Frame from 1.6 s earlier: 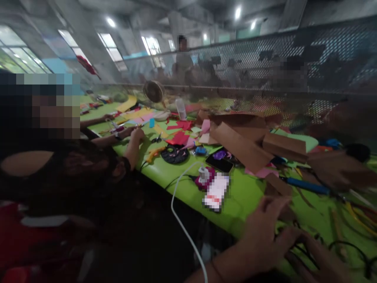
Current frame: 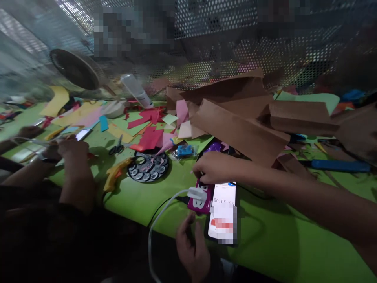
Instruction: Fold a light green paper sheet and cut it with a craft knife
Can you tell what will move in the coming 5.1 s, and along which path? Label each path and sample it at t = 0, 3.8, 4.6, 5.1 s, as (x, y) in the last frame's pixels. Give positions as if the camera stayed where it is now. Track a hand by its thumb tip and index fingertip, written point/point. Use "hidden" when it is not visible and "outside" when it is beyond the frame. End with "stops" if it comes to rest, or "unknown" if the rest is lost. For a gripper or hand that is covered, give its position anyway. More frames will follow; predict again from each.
folded brown paper rectangle: (302, 118) (302, 118) (291, 110) (281, 92)
light green paper sheet: (312, 100) (312, 100) (312, 100) (312, 81)
angular brown paper sheet: (359, 130) (359, 130) (346, 123) (347, 125)
right hand: (205, 176)/(198, 180) outside (363, 136)/(346, 127) (335, 144)/(332, 119)

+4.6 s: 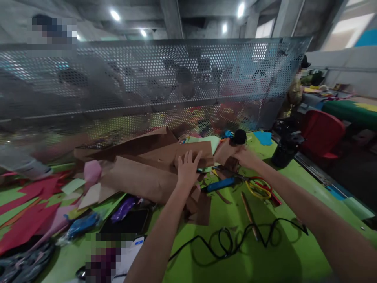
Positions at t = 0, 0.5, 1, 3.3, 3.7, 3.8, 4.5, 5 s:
long folded brown paper stack: (141, 177) (141, 177) (141, 177) (143, 186) (138, 166) (134, 163) (126, 160) (117, 140)
folded brown paper rectangle: (193, 154) (185, 142) (179, 133) (206, 147) (202, 150) stops
light green paper sheet: (206, 142) (201, 133) (197, 126) (221, 138) stops
angular brown paper sheet: (229, 154) (229, 155) (233, 160) (251, 155) stops
left hand: (198, 171)/(201, 152) (185, 148)/(182, 149) (179, 141)/(177, 140) (144, 196)/(160, 176) (130, 168)/(140, 167) (127, 160)/(135, 157) (160, 181)/(156, 158) (118, 146)/(124, 143)
right hand: (239, 160)/(232, 155) (230, 169)/(224, 152) (228, 156)/(225, 151) (197, 166)/(188, 155) (180, 169)/(168, 151) (178, 157)/(170, 138) (171, 153)/(170, 155) (164, 154)/(163, 148)

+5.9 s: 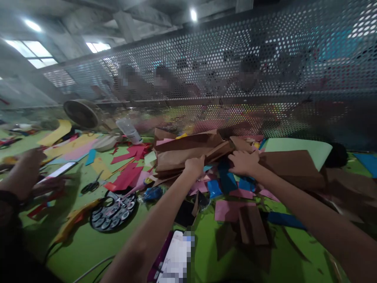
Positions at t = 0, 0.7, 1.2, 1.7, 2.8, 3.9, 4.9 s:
long folded brown paper stack: (188, 155) (180, 141) (168, 128) (168, 112) (178, 116) (202, 152) (193, 155)
left hand: (203, 173)/(204, 157) (189, 143)/(189, 142) (177, 128)/(177, 125) (175, 115)/(178, 110) (190, 118)/(194, 114) (218, 168)/(211, 153) (207, 173)/(202, 148)
right hand: (231, 169)/(231, 160) (227, 170)/(229, 164) (221, 158)/(220, 149) (223, 146)/(223, 146) (223, 166)/(224, 157) (220, 164)/(214, 158) (222, 175)/(213, 162)

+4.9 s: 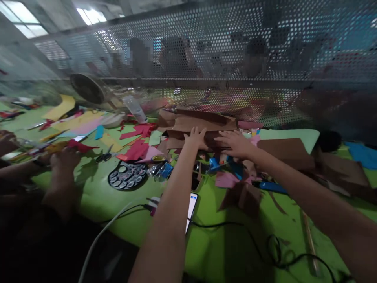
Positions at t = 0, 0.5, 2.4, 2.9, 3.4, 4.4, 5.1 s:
black glue gun cord with plug: (272, 250) (272, 250) (275, 225) (277, 160) (277, 175) stops
bunch of brown paper scraps: (243, 197) hidden (252, 198) (252, 198) (252, 198) (264, 214) (277, 242)
small brown paper offcut: hidden hidden outside (343, 201) (316, 211) (296, 224) hidden
left hand: (209, 150)/(205, 128) (227, 168)/(228, 153) (241, 186)/(243, 188) (233, 145)/(231, 145) (241, 180)/(246, 163) (254, 224)/(255, 205) (268, 246)/(260, 213)

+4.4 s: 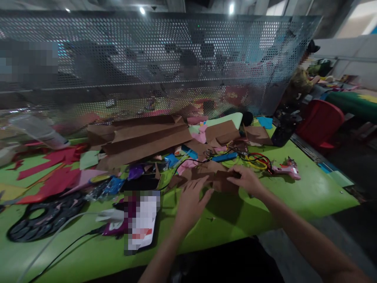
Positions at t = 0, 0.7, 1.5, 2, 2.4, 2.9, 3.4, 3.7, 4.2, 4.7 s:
bunch of brown paper scraps: (213, 178) (220, 188) (210, 186) (206, 185) (204, 186) (202, 188) (202, 189) (199, 192) (200, 182) (200, 182)
small brown paper offcut: (234, 175) hidden hidden (224, 175) (221, 168) (223, 175) (231, 168) (231, 174) (227, 174) (227, 180)
left hand: (209, 189)/(208, 177) (218, 196)/(213, 180) (200, 200)/(202, 185) (177, 190)/(179, 175) (184, 185)/(187, 176) (194, 194)/(197, 180) (195, 190)/(195, 174) (196, 175)/(197, 166) (188, 153)/(194, 148) (183, 121)/(185, 119)
right hand: (229, 179)/(228, 178) (225, 186)/(225, 186) (224, 180)/(218, 168) (224, 180)/(217, 169) (226, 172)/(226, 172) (226, 174)/(229, 175) (239, 170)/(241, 169) (236, 171)/(235, 171) (229, 173)/(230, 173) (224, 174)/(220, 168)

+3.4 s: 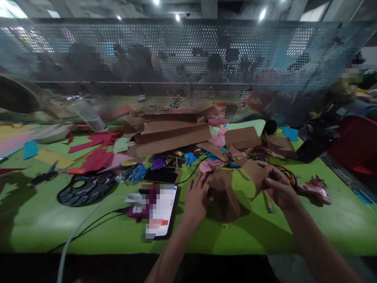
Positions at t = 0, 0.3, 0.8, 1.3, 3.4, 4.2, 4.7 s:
bunch of brown paper scraps: (225, 191) (225, 194) (229, 185) (229, 185) (249, 173) (254, 175) (250, 178)
small brown paper offcut: (254, 175) (255, 182) (248, 181) (245, 186) (267, 174) hidden hidden
left hand: (210, 191)/(212, 175) (214, 175)/(216, 167) (207, 152)/(213, 149) (209, 121)/(210, 119) (240, 152)/(254, 150) (252, 158)/(260, 157) (244, 156)/(257, 148)
right hand: (265, 179)/(265, 178) (261, 180)/(259, 179) (251, 181)/(251, 180) (243, 180)/(239, 173) (232, 184)/(227, 167) (255, 161)/(255, 162) (253, 193)/(244, 162)

